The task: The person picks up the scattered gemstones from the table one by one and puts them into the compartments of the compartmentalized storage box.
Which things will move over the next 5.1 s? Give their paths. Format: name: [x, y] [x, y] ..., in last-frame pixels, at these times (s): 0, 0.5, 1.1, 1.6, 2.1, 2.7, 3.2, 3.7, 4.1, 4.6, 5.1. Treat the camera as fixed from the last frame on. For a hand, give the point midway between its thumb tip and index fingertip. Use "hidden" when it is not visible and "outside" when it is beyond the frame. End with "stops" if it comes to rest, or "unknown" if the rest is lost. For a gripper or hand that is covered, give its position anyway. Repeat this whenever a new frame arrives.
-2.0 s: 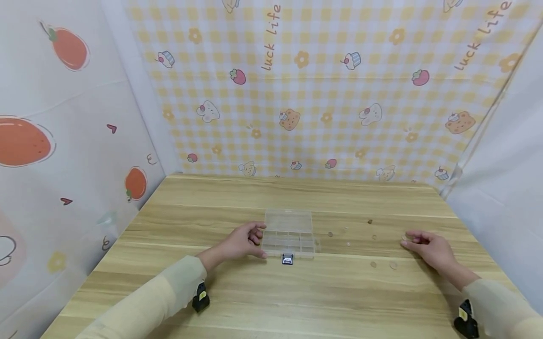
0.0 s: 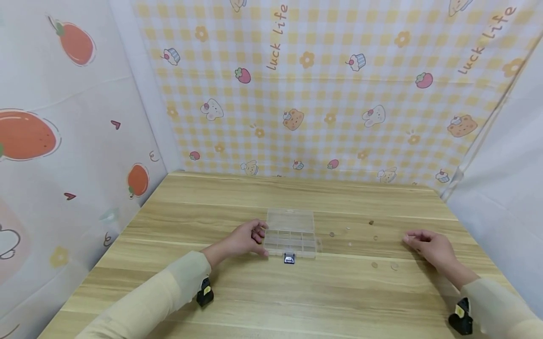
pale translucent gemstone: [406, 238] [397, 233] [372, 224] [346, 222] [325, 221] [303, 221] [288, 221] [279, 226] [277, 227] [273, 230] [272, 234]
right hand: [406, 238] [397, 232] [371, 224] [345, 222] [322, 222] [299, 221] [284, 222] [275, 226] [273, 229] [270, 233] [268, 236]

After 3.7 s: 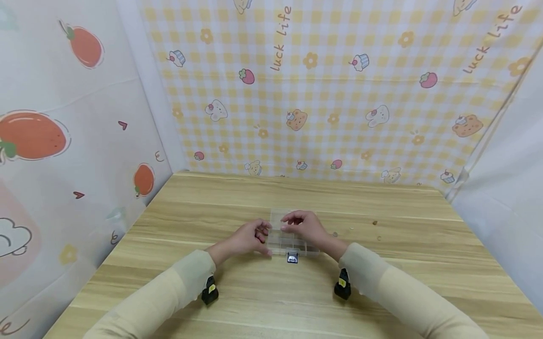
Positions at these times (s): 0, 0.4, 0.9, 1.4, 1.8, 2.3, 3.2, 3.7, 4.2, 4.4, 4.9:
pale translucent gemstone: [283, 225] [281, 226] [277, 230] [275, 233] [275, 233] hidden hidden hidden hidden hidden hidden
right hand: [279, 226] [277, 228] [273, 232] [272, 235] [272, 235] [275, 232] [320, 223] [348, 222] [369, 226] [375, 228] [381, 231]

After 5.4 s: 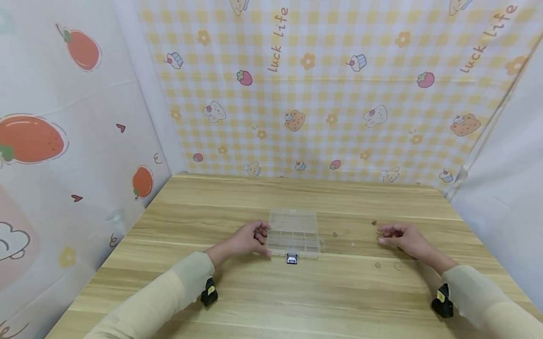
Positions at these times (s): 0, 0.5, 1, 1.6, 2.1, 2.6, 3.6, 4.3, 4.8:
amber gemstone: [378, 238] [378, 238] [379, 238] [378, 238] [378, 236] [375, 229] [348, 225] [322, 223] [306, 223]
right hand: [378, 236] [376, 238] [376, 239] [376, 239] [376, 238] [374, 231] [346, 225] [320, 224] [303, 225]

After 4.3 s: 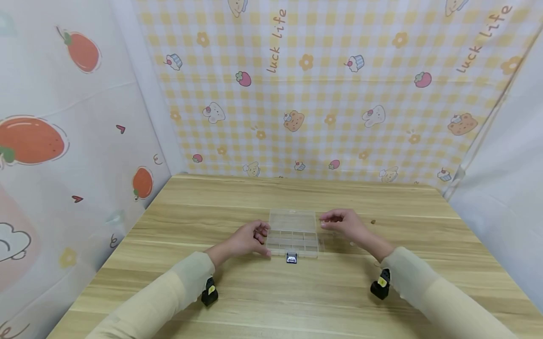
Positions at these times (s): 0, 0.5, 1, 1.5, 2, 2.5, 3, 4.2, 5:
amber gemstone: [322, 222] [305, 223] [293, 224] [287, 228] [285, 231] [285, 233] stops
right hand: [319, 223] [302, 224] [289, 226] [285, 229] [281, 232] [281, 234] [281, 235] [308, 224] [350, 222]

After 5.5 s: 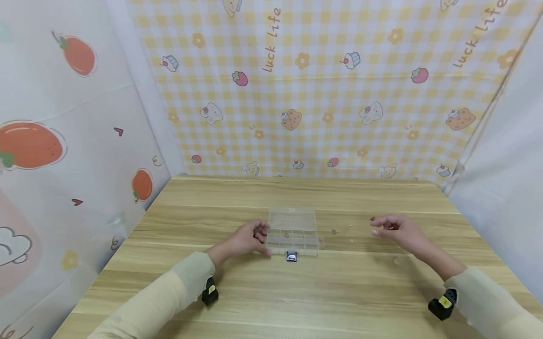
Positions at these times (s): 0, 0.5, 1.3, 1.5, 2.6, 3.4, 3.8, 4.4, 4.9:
clear round gemstone: [397, 261] [397, 261] [397, 261] [397, 261] [397, 261] [395, 257] [387, 244] [367, 235] [348, 230]
right hand: [372, 229] [393, 244] [398, 259] [397, 261] [395, 263] [394, 258] [386, 246] [365, 235] [345, 231]

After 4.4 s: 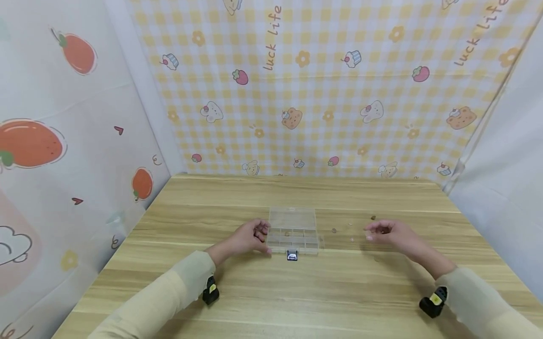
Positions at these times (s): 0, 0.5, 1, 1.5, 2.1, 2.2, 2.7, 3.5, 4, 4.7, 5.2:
clear round gemstone: [367, 234] [349, 229] [331, 226] [315, 225] [304, 225] [302, 226] [298, 230] [297, 231] stops
right hand: [365, 234] [346, 230] [328, 227] [312, 226] [301, 226] [299, 227] [295, 231] [294, 233] [294, 233] [302, 229] [316, 223]

